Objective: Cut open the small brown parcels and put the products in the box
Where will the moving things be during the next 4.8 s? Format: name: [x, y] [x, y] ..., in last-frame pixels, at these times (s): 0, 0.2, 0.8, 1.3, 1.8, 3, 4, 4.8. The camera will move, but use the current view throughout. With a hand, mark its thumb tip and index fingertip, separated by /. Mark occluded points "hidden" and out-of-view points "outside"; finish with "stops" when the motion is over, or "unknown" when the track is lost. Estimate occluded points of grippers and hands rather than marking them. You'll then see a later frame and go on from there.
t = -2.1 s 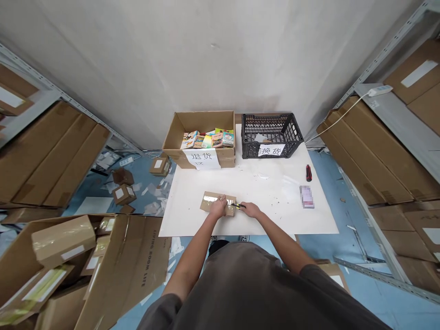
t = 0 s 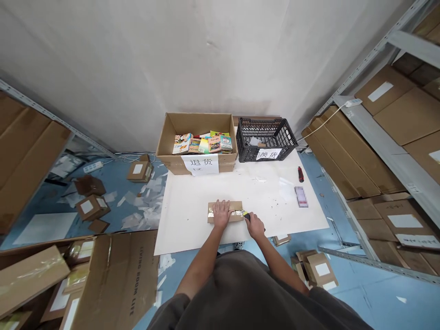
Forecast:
small brown cardboard parcel: [225, 212] [224, 212] [217, 206] [223, 208] [210, 207] [211, 208] [211, 206] [213, 213]
black and yellow utility knife: [247, 216] [259, 212] [235, 196] [237, 210] [227, 196] [234, 213] [240, 224] [239, 213]
left hand: [233, 212]/[230, 201] [230, 212]/[227, 201] [218, 209]/[213, 202] [216, 224]/[226, 214] [220, 224]/[219, 209] [218, 224]/[219, 208] [219, 216]/[219, 197] [220, 213]/[219, 203]
right hand: [245, 218]/[248, 216] [259, 216]/[260, 215] [228, 199]/[235, 198] [230, 212]/[238, 208] [222, 204]/[229, 196] [230, 214]/[236, 218] [237, 214]/[237, 224] [241, 217]/[243, 215]

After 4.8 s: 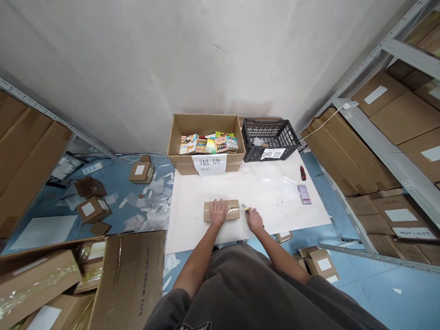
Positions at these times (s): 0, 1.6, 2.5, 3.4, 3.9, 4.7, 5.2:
small brown cardboard parcel: [222, 211] [221, 208] [221, 201] [220, 201] [223, 203] [234, 204] [235, 204]
black and yellow utility knife: [247, 211] [237, 221] [236, 203] [218, 194] [240, 221] [254, 201] [263, 208]
left hand: [229, 211]/[227, 202] [218, 215]/[216, 213] [219, 214]/[214, 191] [224, 212]/[214, 193] [224, 214]/[214, 192] [241, 216]/[243, 206] [243, 217]/[241, 202]
right hand: [250, 214]/[252, 212] [233, 214]/[231, 209] [229, 201]/[230, 198] [210, 200]/[215, 191] [235, 226]/[237, 223] [246, 204]/[253, 200] [258, 205]/[257, 207]

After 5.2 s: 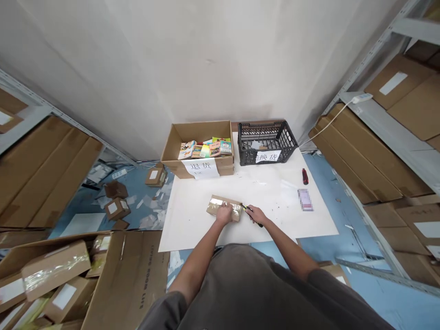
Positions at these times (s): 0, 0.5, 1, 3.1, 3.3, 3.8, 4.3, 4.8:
small brown cardboard parcel: [225, 208] [226, 209] [226, 208] [224, 206] [216, 206] [213, 209] stops
black and yellow utility knife: [252, 214] [248, 212] [256, 223] [242, 215] [234, 199] [236, 209] [239, 213] [241, 223]
left hand: [231, 222]/[231, 207] [231, 222]/[232, 207] [232, 213]/[231, 202] [220, 224]/[228, 214] [222, 221]/[223, 210] [222, 222]/[222, 212] [222, 224]/[222, 210] [222, 223]/[221, 214]
right hand: [246, 210]/[246, 212] [245, 213]/[248, 215] [250, 217]/[252, 222] [231, 212]/[237, 208] [227, 204]/[232, 199] [234, 213]/[236, 214] [234, 216]/[238, 216] [232, 219]/[236, 221]

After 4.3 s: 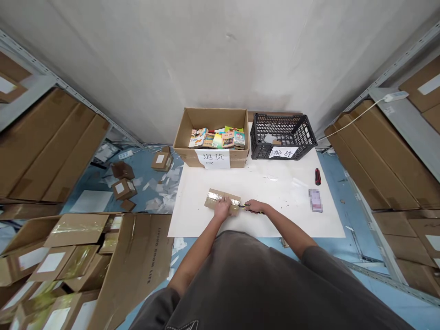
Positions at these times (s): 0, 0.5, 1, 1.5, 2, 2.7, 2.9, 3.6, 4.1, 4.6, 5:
small brown cardboard parcel: [223, 202] [222, 202] [223, 201] [223, 201] [223, 201] [223, 201] [222, 202] [222, 203] [211, 201] [217, 201] [215, 204]
black and yellow utility knife: [248, 207] [250, 217] [252, 204] [254, 218] [243, 214] [266, 211] [259, 218] [264, 208] stops
left hand: [231, 216]/[231, 202] [231, 215]/[230, 206] [231, 214]/[231, 204] [231, 211]/[229, 190] [229, 203]/[230, 192] [228, 201]/[229, 191] [228, 201]/[228, 192] [226, 201]/[223, 193] [198, 202]/[199, 199] [209, 206]/[209, 199] [209, 225]/[211, 207]
right hand: [244, 210]/[248, 210] [241, 212]/[246, 215] [246, 207]/[250, 207] [247, 212]/[250, 216] [241, 214]/[240, 215] [261, 211]/[263, 210] [262, 208]/[261, 211] [234, 208]/[240, 201] [218, 190]/[227, 182] unknown

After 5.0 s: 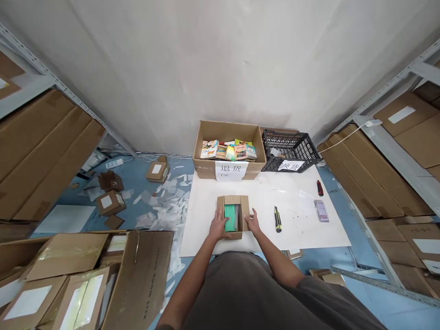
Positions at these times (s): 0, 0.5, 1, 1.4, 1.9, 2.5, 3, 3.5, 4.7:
small brown cardboard parcel: [232, 216] [231, 215] [221, 210] [220, 212] [219, 209] [211, 210] stops
green product box: [230, 218] [228, 219] [220, 213] [219, 210] [218, 208] [251, 211] [251, 215] [255, 221] [257, 210]
left hand: [230, 239]/[229, 220] [227, 235]/[227, 236] [218, 230]/[222, 228] [216, 235]/[219, 229] [212, 230]/[214, 225] [204, 235]/[206, 223] [244, 229]/[240, 221] [257, 225]/[254, 224] [252, 201]/[251, 205]
right hand: [246, 215]/[252, 209] [232, 218]/[227, 209] [224, 208]/[221, 198] [215, 220]/[218, 202] [213, 214]/[218, 195] [248, 214]/[253, 197] [257, 219]/[258, 211] [255, 227]/[254, 217] [257, 218]/[258, 202]

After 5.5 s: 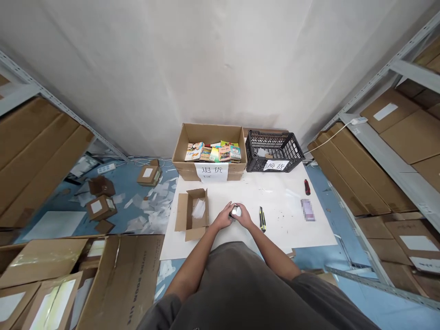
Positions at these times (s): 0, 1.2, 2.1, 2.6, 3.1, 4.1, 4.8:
green product box: [235, 213] [236, 211] [244, 220] stops
light blue tumbler: hidden [236, 209] [259, 176] [265, 172] [265, 173] [255, 180] [253, 182]
left hand: [231, 220]/[235, 204] [236, 219]/[235, 206] [260, 193]/[249, 164] [266, 185]/[253, 152] [268, 191]/[255, 158] [260, 198]/[247, 164] [258, 202]/[246, 169]
right hand: [235, 214]/[235, 204] [236, 216]/[237, 208] [262, 164]/[262, 156] [265, 174]/[271, 149] [266, 178]/[271, 153] [253, 188]/[258, 163] [252, 191]/[255, 168]

